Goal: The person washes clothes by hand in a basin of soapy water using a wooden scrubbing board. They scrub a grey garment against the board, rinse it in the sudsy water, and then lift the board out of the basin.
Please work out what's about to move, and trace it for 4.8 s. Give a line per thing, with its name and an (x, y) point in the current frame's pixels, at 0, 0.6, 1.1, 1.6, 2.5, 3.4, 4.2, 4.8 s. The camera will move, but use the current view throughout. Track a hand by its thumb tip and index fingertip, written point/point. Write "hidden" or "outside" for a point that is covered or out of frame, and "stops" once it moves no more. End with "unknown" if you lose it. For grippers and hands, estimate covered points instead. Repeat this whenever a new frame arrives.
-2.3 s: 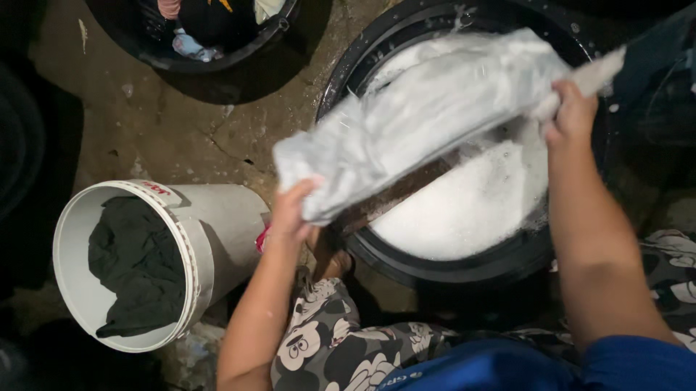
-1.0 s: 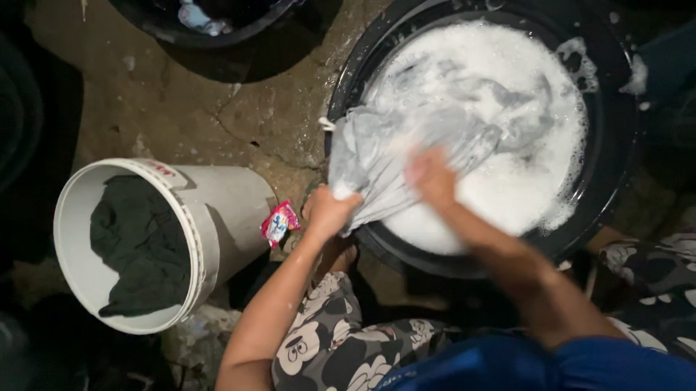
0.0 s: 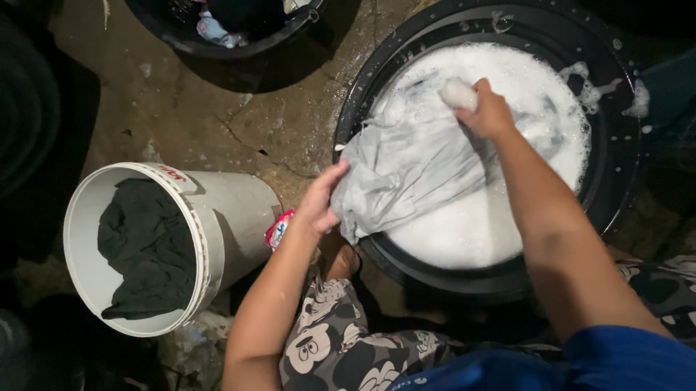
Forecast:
grey garment: (419, 168) (404, 168) (434, 109) (430, 133) (442, 128) (430, 121) (435, 147) (418, 158)
white scrubbing brush: (458, 96) (423, 93) (591, 26) (379, 198) (396, 197) (544, 175) (388, 189) (460, 155)
left hand: (342, 165)/(354, 164) (321, 156)/(326, 146) (333, 176)/(336, 167) (371, 206)/(365, 199) (380, 215)/(361, 213) (456, 152)/(457, 151) (381, 189)/(370, 197) (359, 205)/(356, 204)
right hand: (454, 115)/(473, 91) (427, 107)/(439, 84) (561, 50)/(599, 9) (402, 201)/(409, 189) (417, 196)/(426, 180) (537, 184)/(558, 177) (409, 201)/(414, 181) (452, 170)/(461, 156)

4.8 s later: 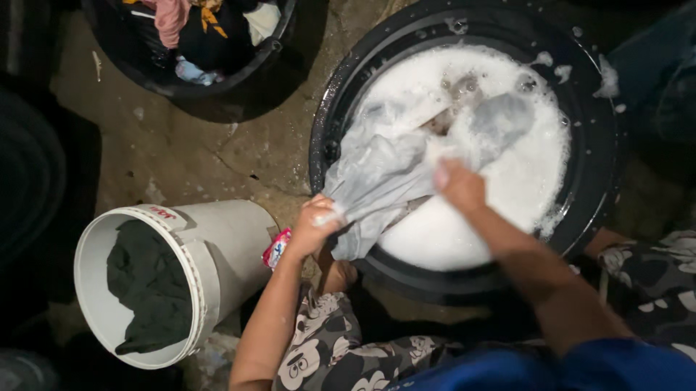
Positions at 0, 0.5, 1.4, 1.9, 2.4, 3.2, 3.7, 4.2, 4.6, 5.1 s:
grey garment: (391, 168) (398, 167) (398, 167) (395, 176) (390, 172) (410, 170) (391, 183) (384, 186) (394, 186) (389, 188)
white scrubbing brush: (440, 157) (510, 110) (545, 158) (440, 176) (466, 159) (532, 149) (476, 174) (409, 185) (461, 139) (450, 129)
left hand: (339, 221)/(336, 219) (359, 206)/(358, 195) (362, 224)/(361, 207) (362, 220)/(350, 224) (360, 217)/(349, 221) (385, 190)/(391, 168) (362, 194)/(342, 199) (343, 213)/(337, 206) stops
right hand: (435, 173)/(442, 158) (496, 121)/(521, 116) (518, 163)/(522, 166) (442, 186)/(446, 185) (456, 176)/(462, 168) (521, 159)/(547, 151) (475, 186)/(491, 174) (421, 202)/(426, 182) (445, 151)/(458, 132) (437, 145)/(449, 123)

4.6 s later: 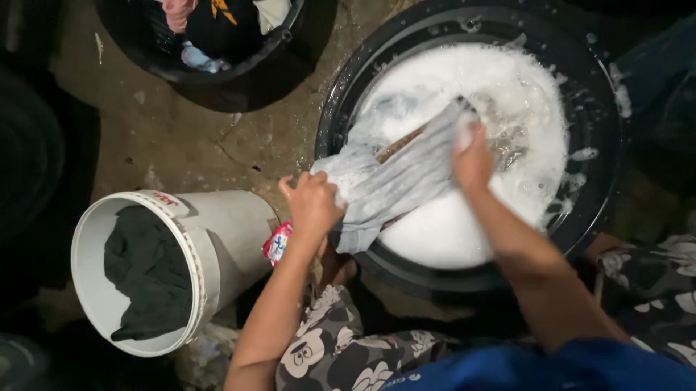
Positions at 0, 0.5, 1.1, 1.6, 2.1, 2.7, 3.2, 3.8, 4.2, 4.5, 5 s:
grey garment: (397, 179) (392, 181) (407, 167) (399, 173) (390, 180) (396, 176) (402, 182) (418, 178) (490, 141) (552, 84) (528, 134)
white scrubbing brush: (464, 135) (454, 124) (537, 168) (526, 176) (449, 134) (458, 111) (483, 146) hidden hidden hidden hidden
left hand: (343, 204)/(332, 199) (345, 204)/(336, 199) (370, 193)/(364, 175) (363, 215)/(356, 209) (359, 220)/(357, 215) (358, 219)/(356, 215) (363, 225)/(358, 216) (425, 187)/(425, 166) (433, 167)/(426, 137) (408, 158)/(426, 141) (468, 87)/(447, 81)
right hand: (448, 146)/(462, 128) (441, 140)/(453, 118) (522, 165)/(543, 162) (513, 183)/(535, 182) (439, 156)/(443, 139) (446, 121)/(456, 109) (480, 157)/(491, 144) (436, 223)/(470, 163) (508, 135)/(514, 107) (616, 107)/(641, 56) (578, 149)/(628, 58)

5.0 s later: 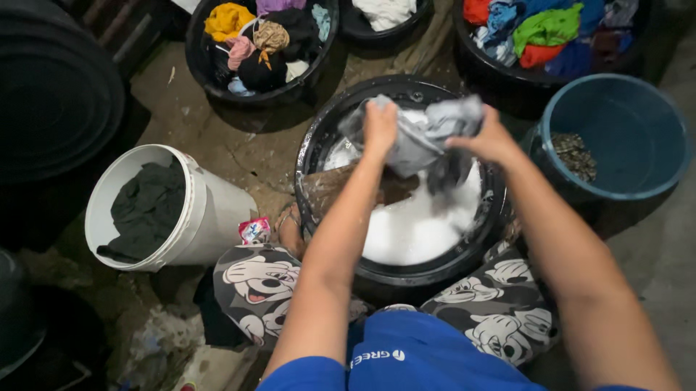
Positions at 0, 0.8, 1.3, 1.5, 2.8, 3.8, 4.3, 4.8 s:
grey garment: (426, 136) (376, 107) (385, 126) (399, 140) (429, 95) (421, 127) (607, 86) (557, 134)
left hand: (392, 102)/(385, 103) (339, 70)/(317, 48) (359, 111)/(394, 118) (377, 109)/(404, 111) (382, 101)/(422, 103) (425, 170)/(419, 159) (397, 155)/(391, 148) (343, 193)/(352, 213)
right hand: (448, 141)/(473, 98) (420, 123)/(418, 118) (402, 134)/(396, 107) (407, 157)/(404, 133) (500, 54)/(445, 44) (427, 107)/(446, 87) (631, 80)/(689, 72) (547, 113)/(558, 101)

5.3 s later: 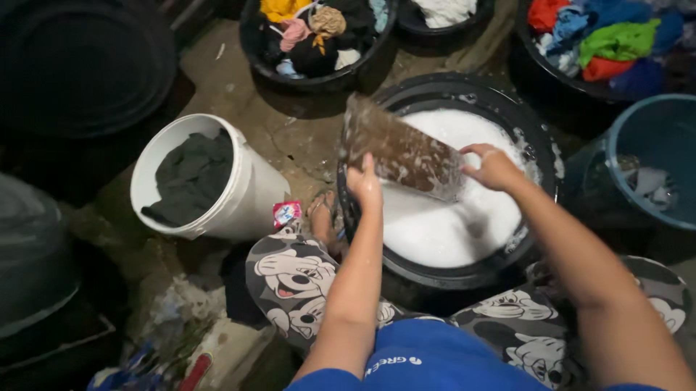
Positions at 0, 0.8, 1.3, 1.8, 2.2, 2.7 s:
wooden scrubbing board: (402, 150) (146, 127) (219, 155) (236, 156) (239, 173) (239, 173)
left hand: (368, 154)/(365, 173) (169, 144)/(184, 155) (226, 163)/(229, 172) (240, 160)/(228, 174) (243, 179)/(226, 186) (174, 242)/(168, 239)
right hand: (462, 168)/(463, 151) (381, 143)/(384, 127) (395, 154)/(397, 140) (374, 162)/(371, 151) (344, 159)/(338, 149) (202, 223)/(187, 214)

